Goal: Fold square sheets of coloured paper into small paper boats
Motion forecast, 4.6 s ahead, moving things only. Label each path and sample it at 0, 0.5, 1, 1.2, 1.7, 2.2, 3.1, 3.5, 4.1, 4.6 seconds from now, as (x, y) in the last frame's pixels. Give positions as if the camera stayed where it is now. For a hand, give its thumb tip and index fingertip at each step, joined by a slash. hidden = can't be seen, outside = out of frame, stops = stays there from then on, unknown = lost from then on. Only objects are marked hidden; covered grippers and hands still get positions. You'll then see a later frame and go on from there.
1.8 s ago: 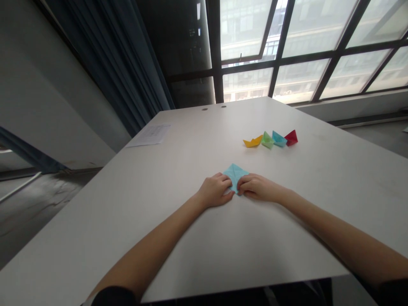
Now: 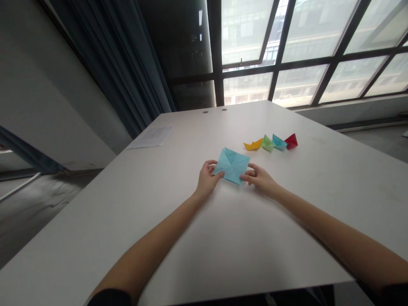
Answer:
light blue folded paper: (232, 166) (244, 155) (232, 179) (232, 179) (234, 177) (235, 179) (235, 183) (234, 184) (233, 184) (231, 181)
left hand: (225, 173)/(217, 164) (224, 172)/(222, 171) (221, 177)/(218, 171) (221, 178)/(219, 171) (219, 179)/(219, 169) (218, 178)/(223, 169) (224, 184)/(227, 184) (230, 194)/(228, 184) (234, 197)/(233, 186) (234, 194)/(234, 187)
right hand: (241, 176)/(241, 165) (252, 169)/(250, 164) (240, 194)/(235, 188) (239, 196)/(232, 188) (242, 188)/(230, 187) (246, 181)/(241, 165) (250, 178)/(244, 178) (250, 184)/(240, 184) (244, 189)/(238, 186) (242, 187)/(236, 186)

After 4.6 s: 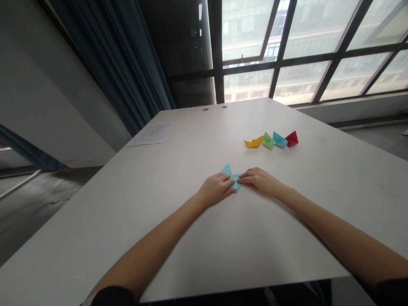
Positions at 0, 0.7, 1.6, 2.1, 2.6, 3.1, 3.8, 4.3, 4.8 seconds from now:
left hand: (236, 191)/(235, 184) (237, 191)/(234, 187) (234, 197)/(234, 182) (235, 198)/(234, 182) (223, 176)/(220, 173) (221, 176)/(225, 175) (226, 180)/(228, 181) (230, 182)/(231, 179) (229, 182)/(235, 177)
right hand: (243, 184)/(237, 183) (242, 186)/(236, 185) (244, 179)/(249, 179) (244, 178)/(242, 176) (240, 190)/(238, 185) (240, 190)/(235, 185) (240, 189)/(235, 182) (240, 193)/(236, 192) (241, 189)/(236, 186)

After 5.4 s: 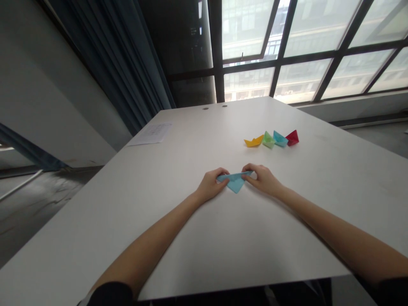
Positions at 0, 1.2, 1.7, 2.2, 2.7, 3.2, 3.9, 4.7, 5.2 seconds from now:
light blue folded paper: (235, 181) (232, 177) (235, 175) (233, 171) (234, 174) (237, 177) (238, 176) (240, 176) (231, 174)
left hand: (227, 180)/(229, 177) (231, 172)/(228, 172) (233, 174)/(225, 163) (233, 174)/(231, 162) (230, 173)/(229, 163) (230, 175)/(226, 160) (227, 180)/(236, 164) (229, 179)/(236, 162) (223, 175)/(228, 160)
right hand: (244, 176)/(243, 174) (236, 184)/(233, 177) (240, 176)/(235, 169) (238, 178)/(230, 168) (240, 173)/(234, 166) (245, 170)/(238, 166) (241, 172)/(239, 166) (241, 172)/(239, 166) (238, 172)/(234, 163)

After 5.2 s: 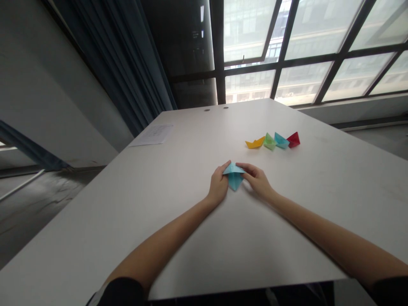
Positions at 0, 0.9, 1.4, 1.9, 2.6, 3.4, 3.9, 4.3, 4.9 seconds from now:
left hand: (226, 176)/(231, 161) (229, 172)/(232, 167) (232, 176)/(231, 165) (232, 171)/(229, 171) (229, 176)/(232, 174) (237, 189)/(237, 173) (237, 192)/(235, 176) (234, 187)/(234, 183) (229, 180)/(232, 176)
right hand: (241, 174)/(237, 165) (245, 172)/(240, 166) (246, 171)/(241, 168) (245, 173)/(244, 164) (242, 174)/(241, 168) (241, 187)/(238, 174) (246, 183)/(242, 179) (247, 182)/(242, 179) (246, 179)/(244, 180)

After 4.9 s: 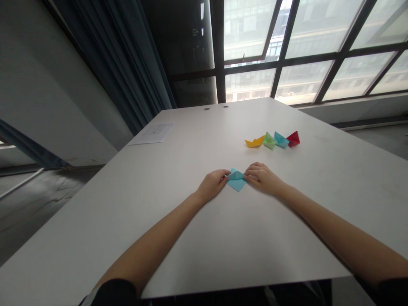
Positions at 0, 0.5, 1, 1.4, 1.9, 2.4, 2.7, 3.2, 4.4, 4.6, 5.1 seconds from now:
left hand: (228, 178)/(231, 175) (228, 178)/(234, 175) (230, 180)/(237, 176) (232, 184)/(239, 180) unknown

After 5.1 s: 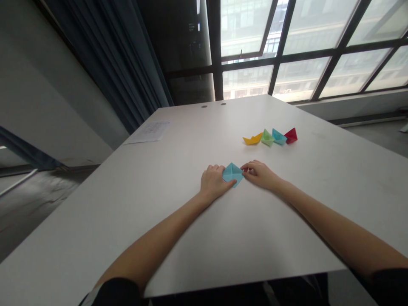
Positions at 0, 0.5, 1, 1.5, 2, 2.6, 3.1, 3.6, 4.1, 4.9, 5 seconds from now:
light blue folded paper: (233, 174) (233, 176) (234, 181) (234, 182) (234, 182) (235, 182) (234, 183) (233, 182) (231, 182) (231, 166) (231, 167)
left hand: (235, 182)/(225, 173) (222, 176)/(226, 172) (224, 179)/(230, 178) (228, 185)/(232, 182) (230, 188)/(234, 187) (229, 188)/(235, 189) (228, 195)/(231, 191) (227, 196)/(232, 190) (226, 194)/(230, 188) (235, 169)/(229, 172) (236, 169)/(229, 172)
right hand: (243, 173)/(241, 172) (244, 173)/(241, 172) (246, 176)/(241, 176) (242, 183)/(237, 181) (241, 183)/(237, 184) (241, 183)/(238, 184) (246, 179)/(244, 180) (245, 179)/(242, 180) (238, 179)/(238, 177) stops

